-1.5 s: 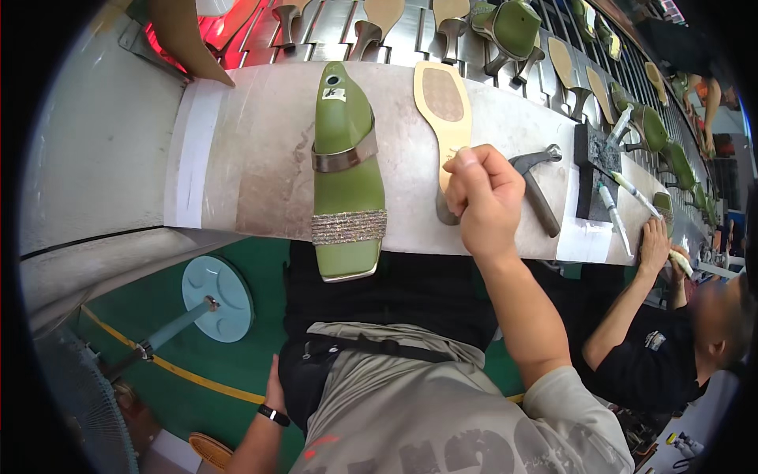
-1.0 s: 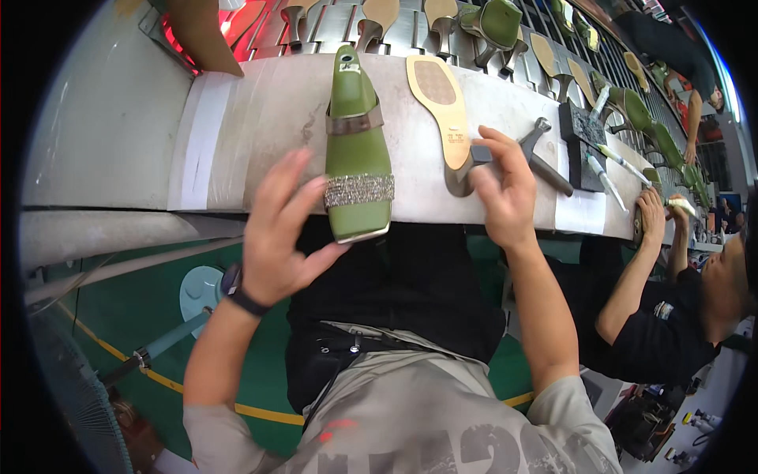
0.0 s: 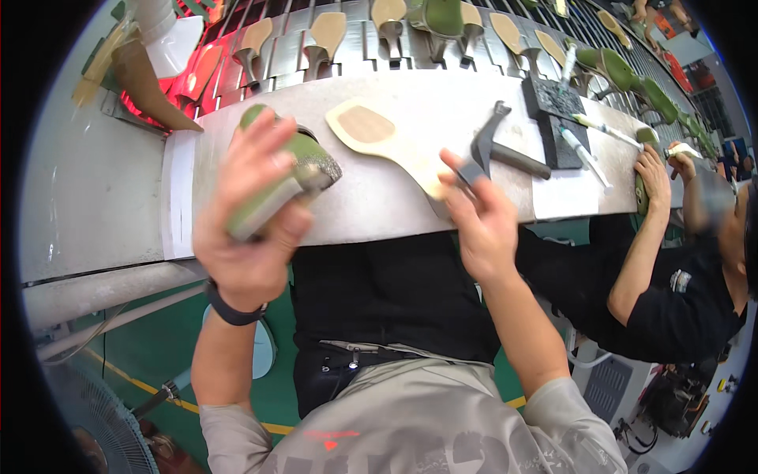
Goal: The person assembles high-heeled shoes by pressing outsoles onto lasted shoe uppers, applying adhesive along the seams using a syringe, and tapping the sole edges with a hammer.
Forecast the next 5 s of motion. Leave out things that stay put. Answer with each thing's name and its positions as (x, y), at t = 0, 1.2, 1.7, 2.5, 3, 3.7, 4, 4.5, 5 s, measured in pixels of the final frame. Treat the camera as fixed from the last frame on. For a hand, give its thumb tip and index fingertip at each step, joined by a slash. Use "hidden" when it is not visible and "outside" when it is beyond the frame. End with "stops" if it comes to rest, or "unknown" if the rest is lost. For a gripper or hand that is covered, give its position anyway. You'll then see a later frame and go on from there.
green shoe last with strappy upper: (296, 160) (320, 201) (288, 172) (337, 172) (317, 186) (324, 173) (282, 182) (250, 210) (242, 197)
tan outsole with metallic high heel: (397, 148) (417, 216) (414, 237) (407, 273) (406, 182) (443, 155) (408, 173) (284, 288) (269, 281)
left hand: (312, 206)/(292, 148) (327, 93)/(372, 70) (377, 254)/(389, 120) (312, 179)/(379, 174) (257, 44)/(344, 53) (320, 65)/(364, 23) (276, 90)/(319, 46) (201, 202)/(226, 188) (216, 205)/(200, 181)
right hand: (449, 188)/(442, 168) (408, 224)/(372, 224) (407, 241)/(377, 258) (387, 274)/(372, 289) (408, 130)/(368, 177) (435, 97)/(385, 135) (388, 143)/(361, 176) (274, 303)/(284, 290) (267, 277)/(285, 276)

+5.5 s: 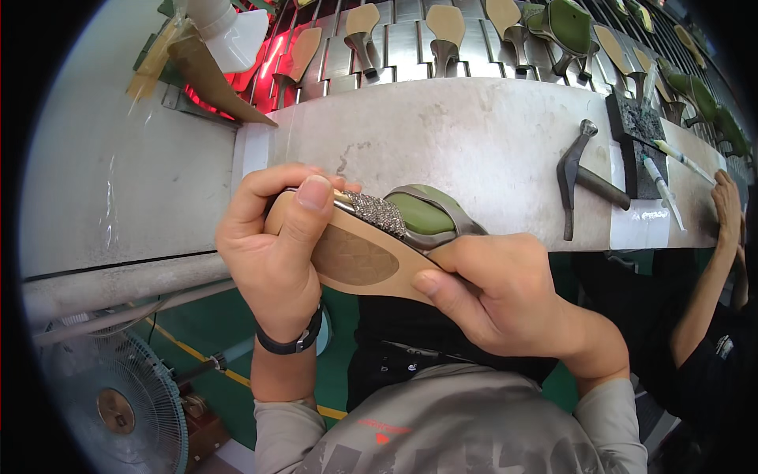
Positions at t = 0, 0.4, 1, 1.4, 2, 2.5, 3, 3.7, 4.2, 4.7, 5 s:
green shoe last with strappy upper: (412, 216) (424, 211) (477, 168) (404, 239) (416, 215) (394, 232) (390, 226) (423, 221) (425, 222) (431, 222) (429, 218)
tan outsole with metallic high heel: (379, 267) (389, 256) (506, 196) (438, 244) (438, 259) (409, 237) (408, 224) (457, 203) (455, 196) (458, 195) (461, 205)
left hand: (318, 179)/(316, 175) (317, 170)/(324, 161) (327, 83)/(407, 78) (344, 132)/(401, 153) (375, 118)/(428, 142) (333, 135)/(433, 157) (333, 111)/(430, 135) (431, 98)/(447, 108) (434, 94)/(450, 106) (437, 87)/(451, 105) (427, 84)/(444, 103)
right hand: (419, 280)/(438, 273) (429, 268)/(455, 275) (573, 106)/(554, 78) (481, 258)/(493, 211) (483, 297)/(466, 274) (444, 250)/(418, 209) (457, 211)/(405, 172) (465, 163)/(465, 146) (444, 195)/(490, 193) (434, 187)/(477, 192) (422, 154)/(462, 167)

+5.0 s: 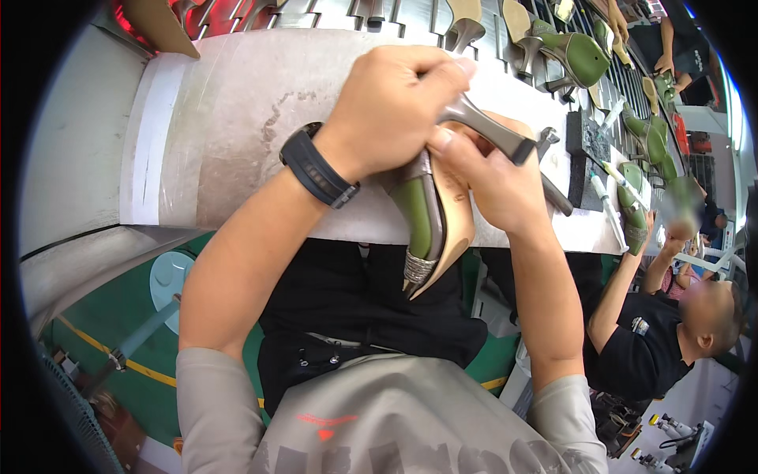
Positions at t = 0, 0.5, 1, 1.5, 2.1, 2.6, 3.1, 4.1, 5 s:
green shoe last with strappy upper: (415, 204) (420, 162) (419, 165) (445, 136) (416, 123) (442, 100) (439, 138) (464, 140) (491, 134)
tan outsole with metallic high heel: (455, 196) (421, 209) (418, 207) (469, 177) (469, 120) (486, 124) (486, 163) (498, 180) (496, 191)
left hand: (461, 62)/(454, 85) (408, 249)/(387, 191) (409, 215)/(395, 188) (478, 137)/(465, 112) (427, 66)/(441, 92) (473, 78)/(451, 94) (467, 102)/(460, 120) (495, 132)/(467, 134) (506, 141)/(471, 119)
right hand: (429, 133)/(458, 156) (450, 195)/(459, 152) (426, 207)/(454, 191) (551, 231)/(520, 201) (608, 197)/(536, 226) (570, 160)/(532, 208) (451, 196)/(431, 163) (468, 207)/(443, 190) (471, 196)/(447, 159)

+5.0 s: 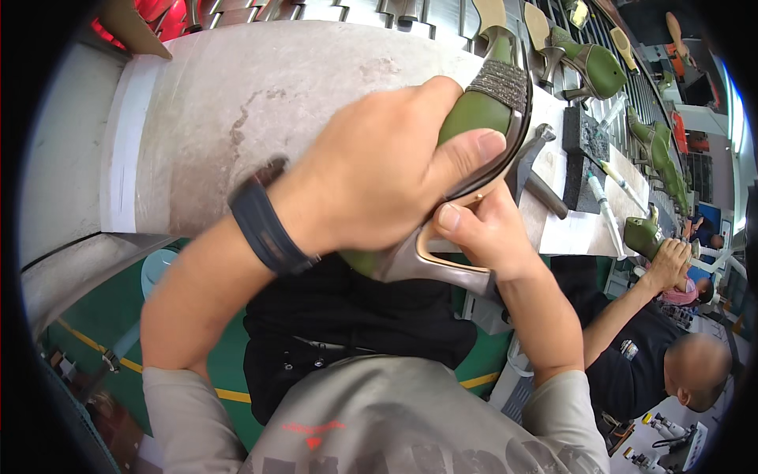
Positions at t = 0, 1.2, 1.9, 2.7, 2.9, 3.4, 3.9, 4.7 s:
green shoe last with strappy upper: (468, 130) (433, 152) (438, 171) (451, 175) (458, 174) (463, 170) (427, 147) (423, 157)
tan outsole with metallic high heel: (474, 196) (376, 252) (456, 186) (389, 265) (389, 266) (386, 269) (383, 214) (377, 223)
dark cobbler's hammer: (529, 172) (519, 176) (581, 189) (588, 150) (576, 194) (521, 260) (463, 282) (441, 292)
left hand: (483, 139)/(447, 115) (448, 188)/(452, 93) (435, 199)/(474, 101) (436, 206)/(480, 106) (442, 206)/(484, 103) (452, 202)/(482, 107) (448, 153)/(455, 119) (457, 148)/(440, 136)
right hand: (442, 203)/(421, 159) (528, 196)/(530, 154) (535, 195)/(529, 160) (555, 138)/(540, 123) (529, 198)/(533, 163) (482, 239)/(497, 200) (415, 258)/(438, 222) (399, 259)/(418, 228)

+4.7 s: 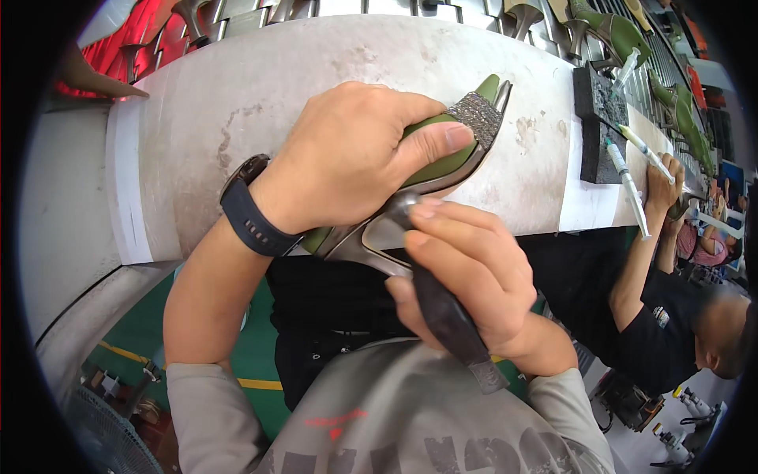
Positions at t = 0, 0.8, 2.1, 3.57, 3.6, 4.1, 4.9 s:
green shoe last with strappy upper: (420, 148) (451, 142) (530, 136) (557, 121) (556, 114) (552, 93) (543, 94)
tan outsole with metallic high heel: (379, 225) (377, 259) (576, 123) (600, 118) (600, 111) (596, 94) (587, 92)
dark cobbler's hammer: (444, 302) (590, 234) (647, 229) (665, 194) (660, 191) (652, 199) (637, 196)
left hand: (455, 135)/(438, 121) (481, 166)/(456, 99) (536, 209)/(622, 40) (551, 175)/(622, 50) (553, 168)/(620, 41) (552, 160)/(606, 29) (617, 161)/(597, 53)
right hand: (404, 262)/(418, 231) (562, 220)/(575, 175) (640, 217)/(630, 145) (688, 203)/(665, 116) (681, 203)/(656, 120) (668, 219)/(652, 136) (663, 227)/(642, 135)

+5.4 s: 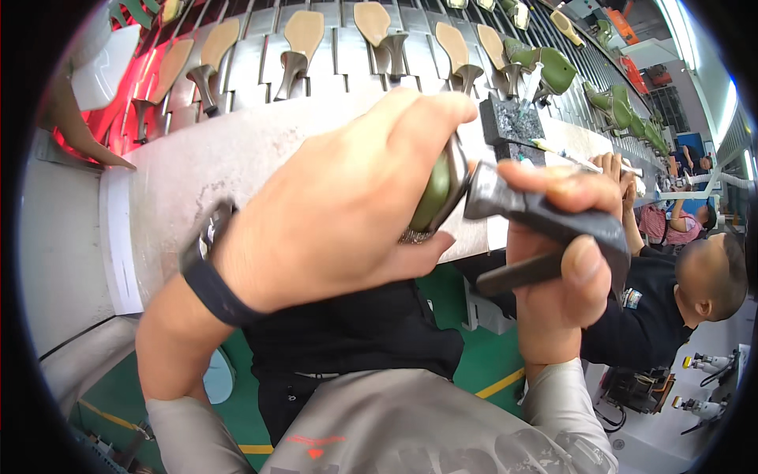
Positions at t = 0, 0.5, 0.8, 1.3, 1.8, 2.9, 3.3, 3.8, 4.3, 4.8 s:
green shoe last with strappy upper: (432, 196) (289, 278) (291, 285) (284, 242) (283, 236) (278, 237) (286, 243) (291, 248) (296, 242) (303, 252)
tan outsole with metallic high heel: (459, 184) (419, 327) (414, 358) (316, 219) (311, 217) (308, 215) (314, 223) (320, 223) (326, 226) (330, 210)
dark cobbler's hammer: (563, 225) (502, 449) (512, 423) (424, 348) (423, 329) (433, 314) (420, 273) (367, 183) (365, 175) (351, 179)
left hand: (417, 227)/(462, 106) (425, 313)/(430, 261) (418, 326)/(433, 289) (357, 288)/(313, 264) (335, 285)/(318, 266) (343, 285)/(319, 271) (337, 296)/(327, 280) (346, 299)/(336, 290) (347, 298)/(337, 284) (354, 312)/(343, 297)
right hand: (585, 274)/(557, 186) (446, 451)/(459, 422) (463, 466)/(486, 397) (390, 349)/(390, 323) (394, 337)/(392, 308) (404, 337)/(398, 300) (393, 297)/(386, 262) (344, 208)/(334, 200) (366, 144)/(358, 155) (368, 138)/(345, 161)

